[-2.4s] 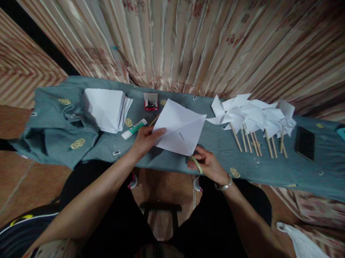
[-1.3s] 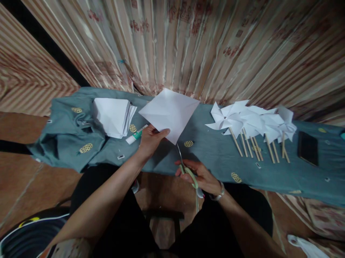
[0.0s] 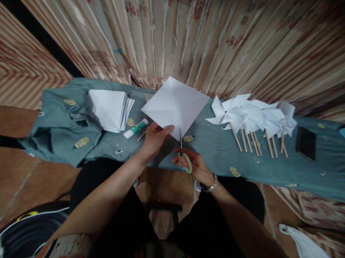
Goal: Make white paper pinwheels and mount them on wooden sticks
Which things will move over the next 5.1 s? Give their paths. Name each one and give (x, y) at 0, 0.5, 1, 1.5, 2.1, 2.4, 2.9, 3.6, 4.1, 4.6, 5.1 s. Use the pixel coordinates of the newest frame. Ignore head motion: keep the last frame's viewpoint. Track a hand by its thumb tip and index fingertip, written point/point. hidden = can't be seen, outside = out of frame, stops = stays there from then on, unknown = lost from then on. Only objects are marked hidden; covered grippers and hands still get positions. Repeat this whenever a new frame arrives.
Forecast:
creased white paper square: (176, 106) (175, 107) (174, 107) (174, 106) (175, 107) (174, 107) (178, 112) (176, 111) (178, 115) (178, 115) (182, 117)

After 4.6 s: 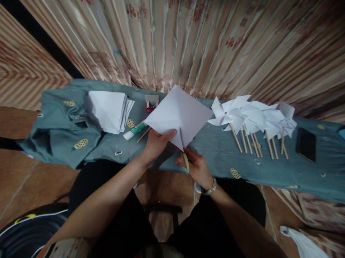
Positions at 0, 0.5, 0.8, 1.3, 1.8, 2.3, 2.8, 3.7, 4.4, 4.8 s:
creased white paper square: (178, 117) (182, 118) (182, 119) (182, 119) (182, 120) (183, 125) (178, 136) (172, 116) (173, 111) (174, 111)
scissors with pale green handles: (184, 152) (186, 151) (185, 151) (186, 151) (186, 151) (191, 154) (196, 160) (195, 159) (184, 156) (184, 155)
left hand: (177, 130)/(173, 127) (178, 132)/(175, 129) (178, 132)/(175, 131) (179, 133)/(175, 131) (179, 133)/(176, 131) (160, 113)/(160, 110) (173, 129)/(171, 127) (161, 115)/(157, 113) stops
right hand: (177, 158)/(175, 152) (178, 157)/(176, 151) (178, 157)/(176, 153) (178, 157)/(177, 153) (178, 156)/(179, 156) (183, 161)/(183, 157) (191, 172)/(192, 170) (194, 167)/(184, 161) (180, 164)/(175, 160) (181, 162)/(175, 160)

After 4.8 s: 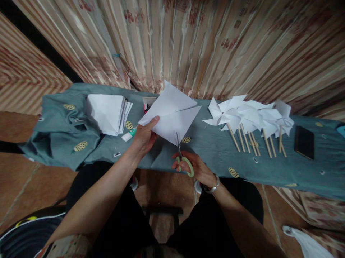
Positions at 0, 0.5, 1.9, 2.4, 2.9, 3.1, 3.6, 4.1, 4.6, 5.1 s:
creased white paper square: (170, 113) (170, 112) (170, 113) (170, 113) (172, 116) (175, 118) (178, 121) stops
left hand: (160, 117)/(156, 114) (157, 117)/(156, 112) (157, 117)/(154, 113) (158, 117)/(155, 113) (161, 119)/(158, 113) (163, 121)/(162, 117) (167, 123)/(165, 118) stops

